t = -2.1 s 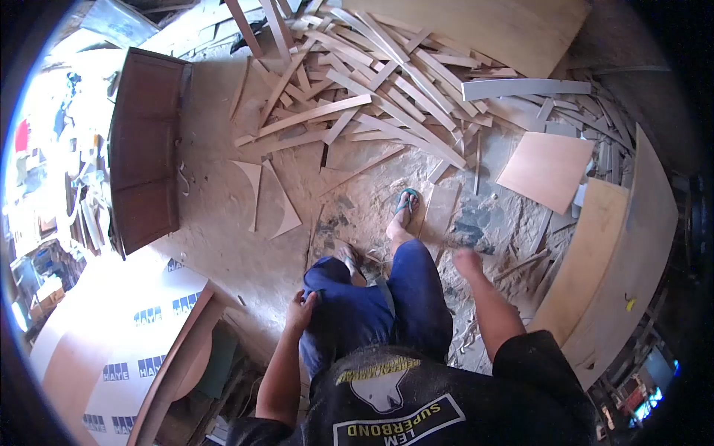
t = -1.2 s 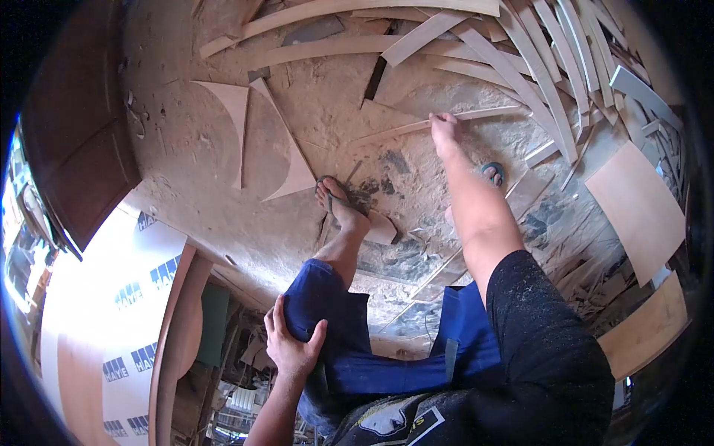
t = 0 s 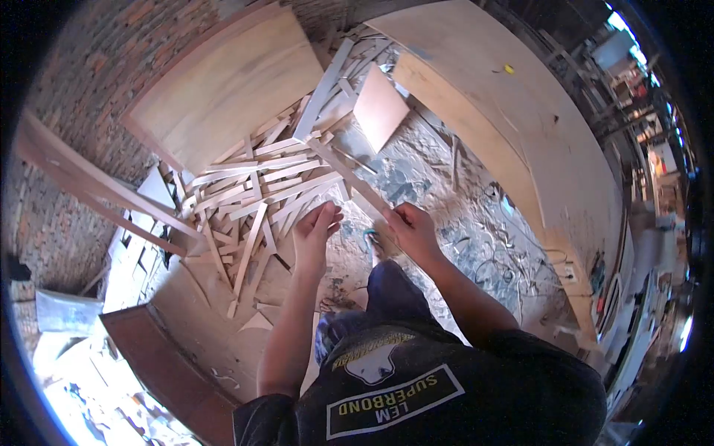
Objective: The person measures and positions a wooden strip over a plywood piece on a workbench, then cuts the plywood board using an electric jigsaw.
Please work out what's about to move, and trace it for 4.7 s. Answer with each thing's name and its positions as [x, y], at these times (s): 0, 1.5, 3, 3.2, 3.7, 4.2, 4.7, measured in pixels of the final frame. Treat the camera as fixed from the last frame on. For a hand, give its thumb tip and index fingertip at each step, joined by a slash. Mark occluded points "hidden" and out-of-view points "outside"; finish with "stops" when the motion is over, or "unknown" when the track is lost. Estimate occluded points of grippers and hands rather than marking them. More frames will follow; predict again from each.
thin wooden strip: [357, 183] [562, 147] [554, 127] [554, 127] [543, 110] [537, 69] [508, 90]
left hand: [329, 206]/[335, 205] [502, 104]/[498, 100] [510, 98]/[514, 94] [513, 94]/[513, 84] [521, 103]/[518, 104] [521, 64]/[519, 66] [490, 85]/[491, 85]
right hand: [386, 213]/[392, 223] [558, 170]/[560, 170] [556, 184]/[563, 188] [556, 173]/[563, 173] [549, 148]/[551, 149] [544, 120]/[547, 121] [532, 121]/[533, 121]

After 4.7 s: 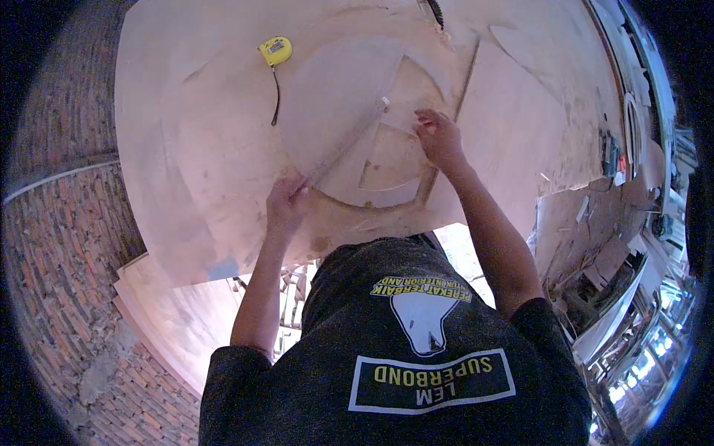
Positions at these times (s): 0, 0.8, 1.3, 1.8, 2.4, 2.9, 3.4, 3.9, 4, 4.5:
thin wooden strip: [332, 157] [332, 176] [334, 176] [336, 168] [325, 191] [325, 187] [327, 185] [339, 175] [342, 169] [340, 176]
left hand: [304, 189]/[303, 177] [310, 201]/[308, 197] [312, 202]/[309, 195] [311, 199]/[311, 195] [310, 212]/[316, 202] [309, 207]/[310, 198] [312, 204]/[313, 198] [314, 206]/[315, 200] stops
right hand: [416, 126]/[417, 114] [412, 132]/[411, 115] [447, 174]/[451, 160] [455, 194]/[460, 181] [454, 192]/[458, 182] [454, 188]/[458, 180] stops

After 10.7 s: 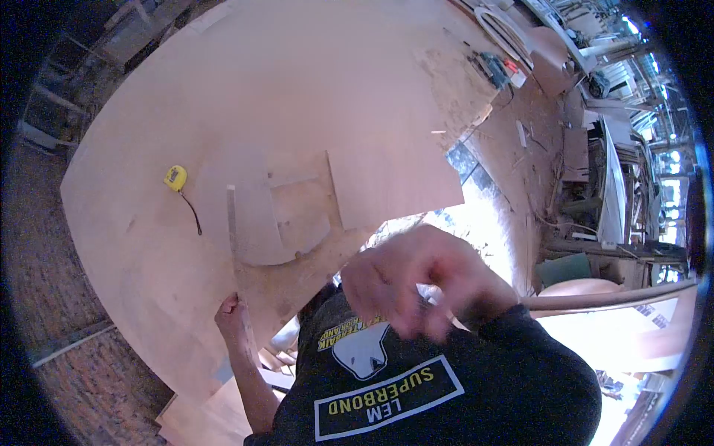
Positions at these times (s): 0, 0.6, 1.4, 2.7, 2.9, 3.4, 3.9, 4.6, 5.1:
thin wooden strip: [235, 260] [254, 245] [282, 243] stops
plywood board with a curved notch: [390, 158] [390, 158] [441, 121] [401, 145] [408, 108] [443, 95] [439, 106] [436, 104] [445, 101]
teal electric jigsaw: [491, 69] [491, 69] [491, 69] [491, 69] [491, 69] [491, 69] [487, 72] [502, 67] [544, 104]
left hand: [242, 302]/[241, 294] [270, 286]/[267, 281] [357, 218]/[348, 214] [394, 244]/[390, 249] [355, 165]/[348, 173] [370, 97]/[349, 93] [469, 162]/[467, 170] [482, 150]/[479, 157] [388, 119]/[367, 116]
right hand: [440, 340]/[400, 323] [618, 258]/[629, 270] [476, 180]/[472, 177] [487, 117]/[485, 112] [497, 128]/[494, 123] [530, 123]/[530, 120] [490, 63]/[487, 64] [504, 53]/[500, 57] [547, 101]/[546, 98]

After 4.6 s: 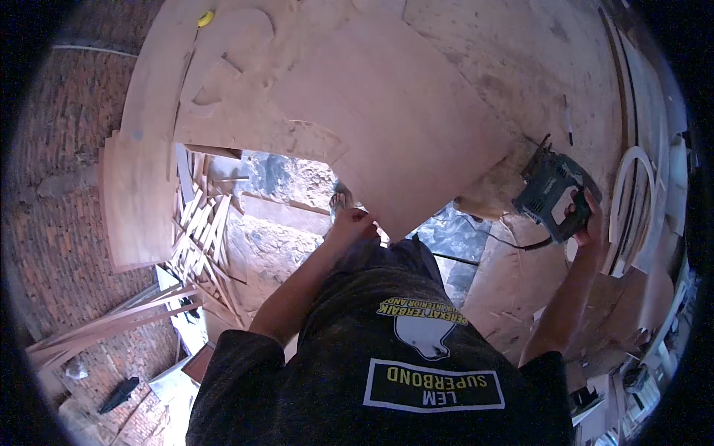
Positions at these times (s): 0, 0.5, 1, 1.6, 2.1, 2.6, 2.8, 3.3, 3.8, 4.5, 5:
plywood board with a curved notch: [396, 117] [377, 111] [387, 121] [383, 160] [381, 158] [381, 158] [381, 158] [381, 158] [382, 154] [378, 164] [370, 161]
teal electric jigsaw: [557, 194] [472, 277] [355, 313] [339, 271] [341, 250] [330, 244] [329, 243] [332, 245] [337, 253] [352, 280] [352, 273]
left hand: [376, 213]/[373, 217] [297, 76]/[282, 60] [338, 78]/[315, 44] [342, 98]/[321, 57] [341, 95]/[316, 59] [339, 96]/[314, 60] [339, 95]/[314, 60] [338, 94]/[314, 58] [346, 96]/[321, 65] stops
right hand: [588, 189]/[579, 189] [513, 294]/[523, 291] [377, 338]/[400, 337] [332, 287]/[371, 271] [339, 268]/[375, 255] [342, 267]/[374, 254] [341, 266]/[373, 253] [340, 267]/[372, 253] [335, 272]/[370, 258] [351, 295]/[385, 282] [354, 291]/[387, 279]

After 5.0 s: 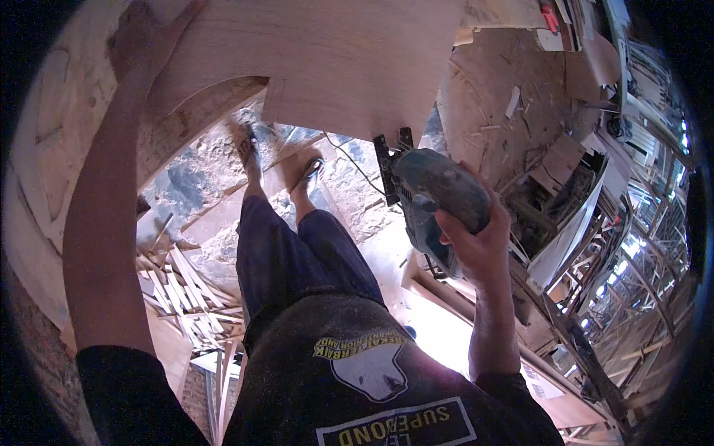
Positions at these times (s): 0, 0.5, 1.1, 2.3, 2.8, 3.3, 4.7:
plywood board with a curved notch: [312, 42] [312, 5] [328, 17] [257, 62] [285, 75] [301, 80] [301, 80]
teal electric jigsaw: [436, 198] [445, 276] [358, 362] [397, 322] [361, 315] [315, 216] [320, 187]
left hand: [196, 6]/[143, 7] [204, 8]/outside outside [181, 65]/[119, 55] [388, 6]/outside [391, 32]/outside [390, 23]/outside
right hand: [442, 217]/[457, 170] [443, 284]/[471, 260] [374, 372]/[392, 361] [408, 327]/[430, 309] [362, 333]/[398, 314] [294, 238]/[358, 224] [297, 207]/[362, 196]

